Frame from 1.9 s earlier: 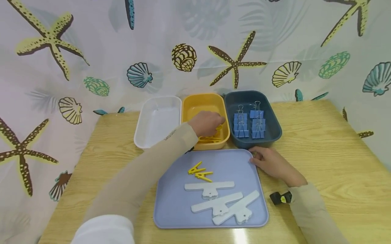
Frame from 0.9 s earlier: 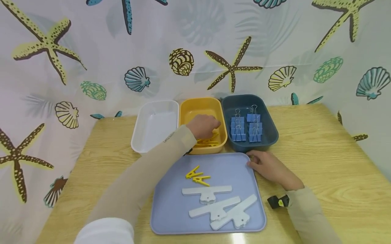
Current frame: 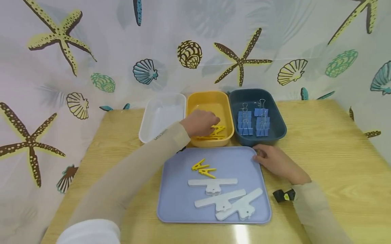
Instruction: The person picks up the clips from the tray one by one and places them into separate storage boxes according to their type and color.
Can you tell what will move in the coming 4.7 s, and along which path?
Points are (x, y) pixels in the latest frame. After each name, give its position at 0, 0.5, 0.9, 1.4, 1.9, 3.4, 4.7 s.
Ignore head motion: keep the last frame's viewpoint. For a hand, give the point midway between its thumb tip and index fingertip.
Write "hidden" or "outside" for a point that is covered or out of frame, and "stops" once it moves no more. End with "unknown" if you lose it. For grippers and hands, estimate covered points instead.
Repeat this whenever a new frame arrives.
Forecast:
left hand: (214, 128) (214, 131) (214, 136) (212, 142) (211, 146) (205, 160) (207, 160)

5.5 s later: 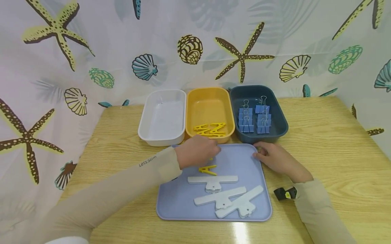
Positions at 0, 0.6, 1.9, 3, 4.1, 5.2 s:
left hand: (213, 152) (216, 147) (218, 137) (216, 130) (213, 123) (209, 120)

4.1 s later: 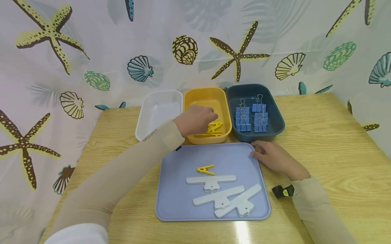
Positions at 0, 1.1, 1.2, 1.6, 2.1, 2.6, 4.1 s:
left hand: (210, 123) (205, 120) (205, 120) (206, 119) (204, 117) (203, 117) (200, 119)

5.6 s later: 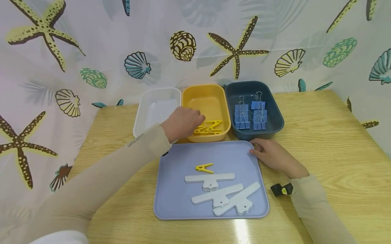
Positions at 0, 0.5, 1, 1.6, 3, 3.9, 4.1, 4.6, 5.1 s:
yellow clothespin: (204, 167) (204, 167) (204, 167) (204, 167) (208, 168) (208, 169) (208, 168) (208, 163) (210, 160)
left hand: (197, 123) (197, 128) (198, 135) (201, 140) (210, 167) (211, 164) (211, 163) (210, 159) (212, 156)

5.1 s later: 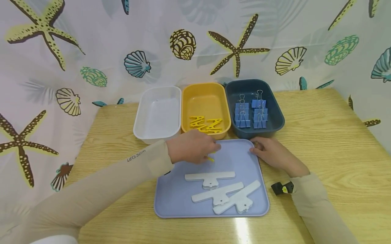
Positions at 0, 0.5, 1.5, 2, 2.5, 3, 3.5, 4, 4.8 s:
yellow clothespin: (210, 159) (211, 153) (213, 142) (213, 134) (213, 127) (214, 120) (216, 116) stops
left hand: (211, 155) (213, 150) (215, 139) (215, 134) (215, 128) (215, 123) (214, 120) (215, 116) (216, 114)

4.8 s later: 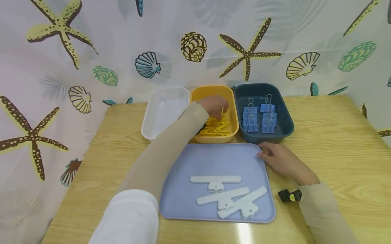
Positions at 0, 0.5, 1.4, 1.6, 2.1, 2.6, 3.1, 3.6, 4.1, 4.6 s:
left hand: (223, 117) (224, 116) (221, 128) (217, 135) (214, 156) (219, 180) (222, 184) (219, 172) stops

